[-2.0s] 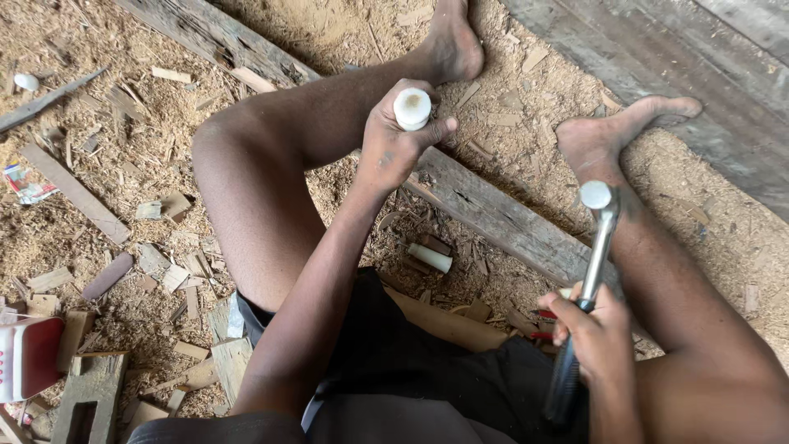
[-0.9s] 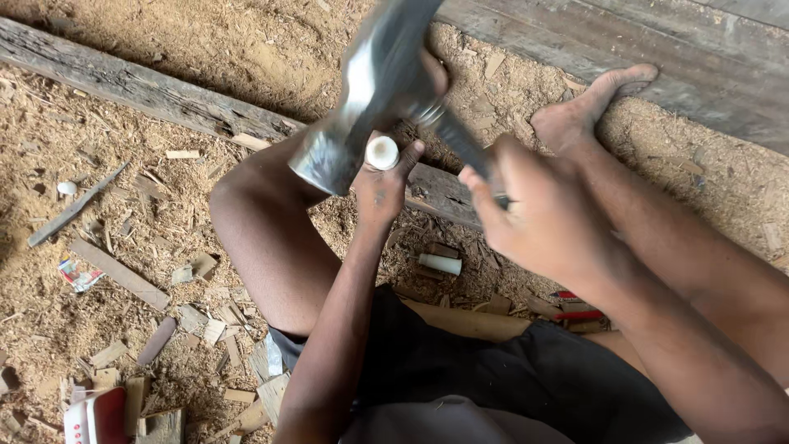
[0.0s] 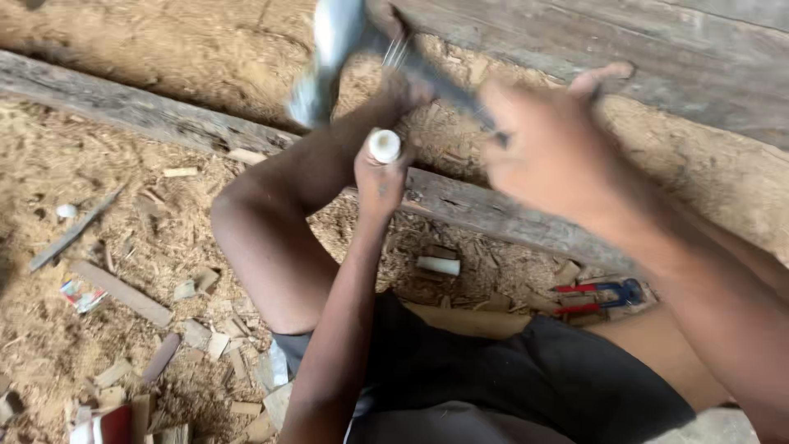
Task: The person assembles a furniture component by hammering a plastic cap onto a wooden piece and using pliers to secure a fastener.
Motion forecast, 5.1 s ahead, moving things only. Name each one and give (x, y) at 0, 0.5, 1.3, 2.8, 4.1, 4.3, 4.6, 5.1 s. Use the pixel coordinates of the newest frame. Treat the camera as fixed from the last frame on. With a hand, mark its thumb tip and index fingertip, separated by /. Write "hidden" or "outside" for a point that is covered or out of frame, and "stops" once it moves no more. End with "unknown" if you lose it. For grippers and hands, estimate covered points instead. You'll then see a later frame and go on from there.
steel claw hammer with black grip: (454, 95) (447, 119) (598, 6) (516, 261) (515, 263) (516, 265) (517, 256) (505, 119)
chisel with ridged white handle and green collar: (385, 154) (387, 130) (387, 137) (376, 121) (374, 121) (374, 135) (372, 144) (362, 146)
left hand: (414, 131)/(398, 145) (411, 134)/(393, 124) (418, 129)/(406, 137) (386, 98)/(383, 100) (389, 88)/(385, 102) (397, 108)/(388, 124) (399, 121)/(385, 132) (388, 121)/(379, 137)
right hand: (516, 135)/(496, 113) (495, 164)/(482, 152) (523, 23)/(507, 5) (500, 278)/(505, 262) (498, 279)/(504, 266) (500, 280)/(505, 266) (502, 273)/(506, 259) (488, 156)/(487, 147)

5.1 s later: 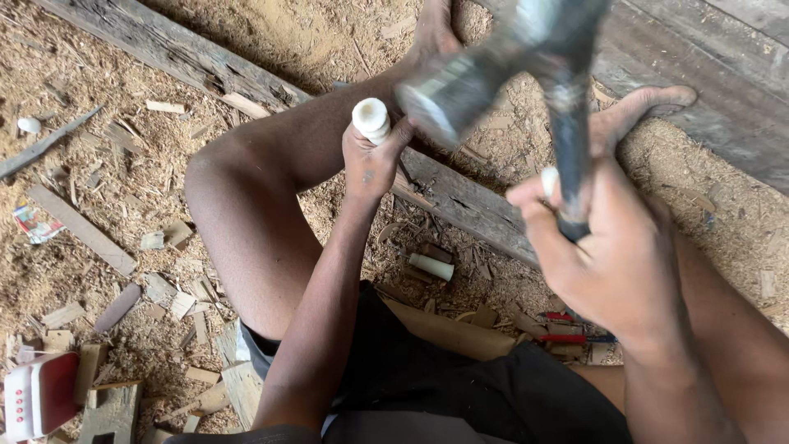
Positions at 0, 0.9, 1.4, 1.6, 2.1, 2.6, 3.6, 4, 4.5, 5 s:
steel claw hammer with black grip: (571, 166) (489, 95) (468, 133) (504, 159) (620, 243) outside (592, 255) (712, 342) (758, 358) (608, 302)
chisel with ridged white handle and green collar: (381, 139) (405, 119) (395, 139) (360, 130) (427, 138) (510, 199) (499, 178) (506, 187) (510, 185) (504, 190)
left hand: (417, 119)/(403, 134) (417, 104)/(415, 100) (408, 116)/(401, 118) (356, 94)/(351, 99) (435, 144)/(427, 127) (530, 206)/(531, 187) (506, 193)/(502, 171) (516, 189)/(517, 178) (524, 192)/(524, 174) (519, 196)/(522, 184)
right hand: (538, 204)/(540, 193) (519, 141)/(510, 106) (506, 169)/(495, 147) (516, 199)/(502, 185) (568, 258)/(576, 242) (596, 131)/(620, 130) (564, 298)/(567, 282) (531, 280)/(533, 268) (546, 278)/(541, 267) (559, 316)/(573, 301)

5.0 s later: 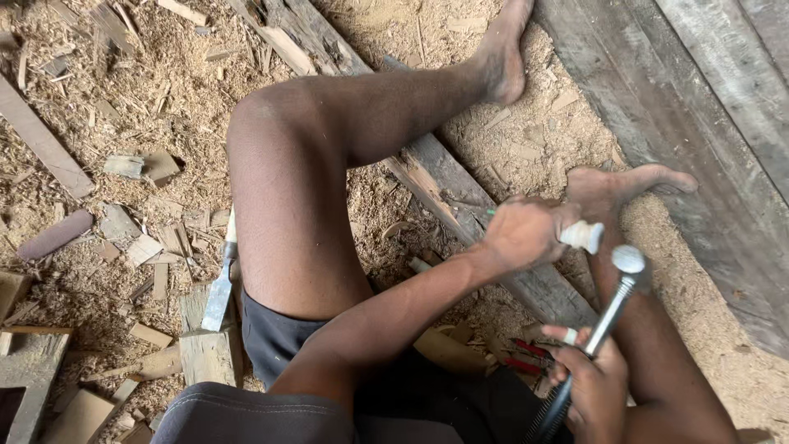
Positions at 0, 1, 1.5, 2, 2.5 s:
steel claw hammer with black grip: (592, 345) (608, 340) (558, 309) (525, 247) (525, 247)
chisel with ridged white handle and green collar: (524, 222) (521, 257) (458, 292) (415, 298) (415, 298)
blue pincers with red handles: (528, 358) (528, 358) (540, 354) (553, 350) (557, 366)
left hand: (558, 235)/(563, 225) (552, 310)/(576, 250) (504, 297)/(499, 291) (525, 364)/(527, 350) (581, 392)/(564, 386)
right hand: (561, 351)/(578, 340) (573, 329)/(590, 330) (559, 291)/(562, 286) (657, 338)/(652, 330) (607, 358)/(601, 328)

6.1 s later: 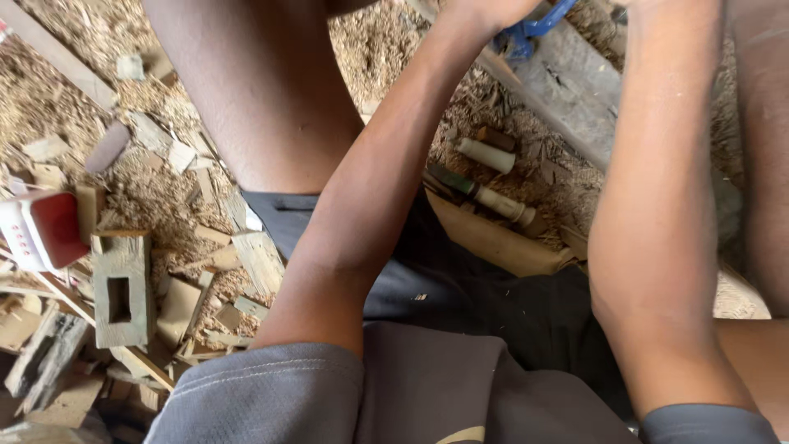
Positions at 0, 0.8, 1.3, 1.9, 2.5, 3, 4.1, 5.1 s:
steel claw hammer with black grip: (676, 90) (676, 90) (676, 90) (676, 90) (676, 90) hidden outside outside
chisel with ridged white handle and green collar: (476, 191) (476, 191) (476, 191) (476, 191) (476, 191) (476, 191) (614, 173) (640, 77)
blue pincers with red handles: (542, 22) (631, 25) (582, 48) outside outside (630, 36) (463, 152) (463, 152)
left hand: outside/(533, 12) (568, 31)/(552, 15) (577, 37)/outside (584, 88)/(519, 33) outside (644, 22)/(642, 6) (624, 208)/(656, 177) (709, 132)/(765, 88)
right hand: (664, 12)/(659, 3) (623, 13)/(600, 27) outside/(605, 26) outside outside outside outside outside

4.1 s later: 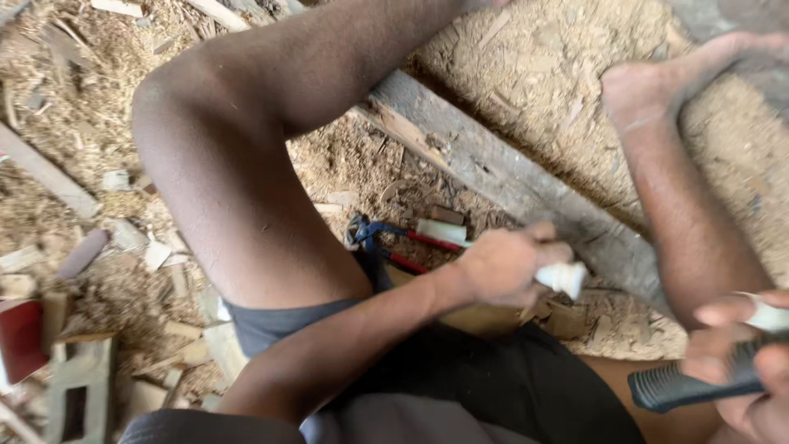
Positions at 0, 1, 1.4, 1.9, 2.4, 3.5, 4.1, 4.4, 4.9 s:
steel claw hammer with black grip: (758, 368) outside (714, 387) (659, 385) (638, 351) outside (677, 372) (635, 341) (616, 342)
chisel with ridged white handle and green collar: (518, 261) (501, 201) (502, 197) (525, 191) (529, 201) (535, 217) (528, 219) (535, 216) (535, 232)
left hand: (536, 288)/(556, 260) (565, 236)/(591, 205) (572, 221)/(590, 196) (610, 209)/(604, 197) (595, 222)/(603, 209) (579, 252)/(613, 232) (586, 245)/(605, 225) (585, 265)/(596, 242) (572, 268)/(588, 251)
right hand: (760, 372)/(762, 318) (770, 358)/(753, 347) (708, 376)/(680, 343) (584, 291)/(598, 286) (585, 309)/(588, 290) (739, 392)/(732, 383) (591, 330)/(607, 338) (589, 339)/(614, 340) (576, 334)/(601, 334)

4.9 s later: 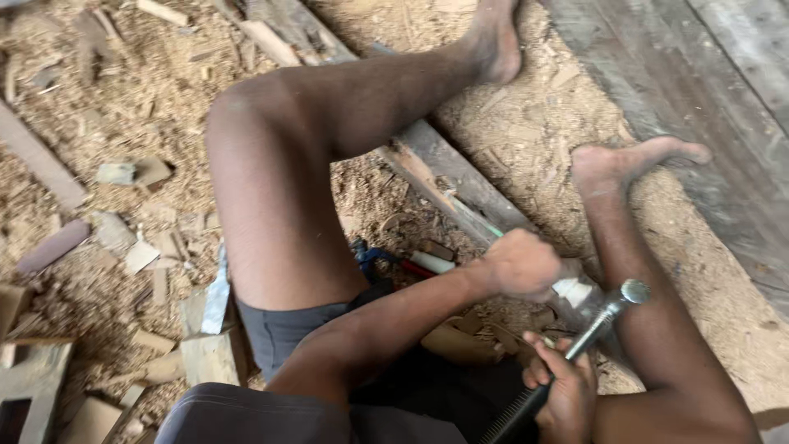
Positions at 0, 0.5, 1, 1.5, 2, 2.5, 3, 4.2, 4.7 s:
steel claw hammer with black grip: (571, 355) (698, 413) (703, 404) (623, 333) (591, 318) (605, 335) (599, 348) (542, 335) (533, 389)
chisel with ridged white handle and green collar: (520, 255) (538, 242) (534, 234) (529, 217) (530, 220) (505, 232) (523, 240) (476, 222) (448, 298)
left hand: (544, 289)/(557, 276) (569, 273)/(592, 256) (574, 257)/(587, 241) (576, 241)/(584, 231) (574, 251)/(583, 240) (545, 266)/(554, 250) (544, 270)/(561, 265) (511, 244)/(504, 235) (484, 335)/(483, 310)
right hand: (544, 345)/(562, 345) (716, 403)/(703, 380) (712, 384)/(661, 350) (585, 313)/(599, 318) (564, 316)/(580, 307) (580, 322)/(603, 321) (570, 335)/(593, 333) (517, 336)/(533, 327) (518, 374)/(518, 379)

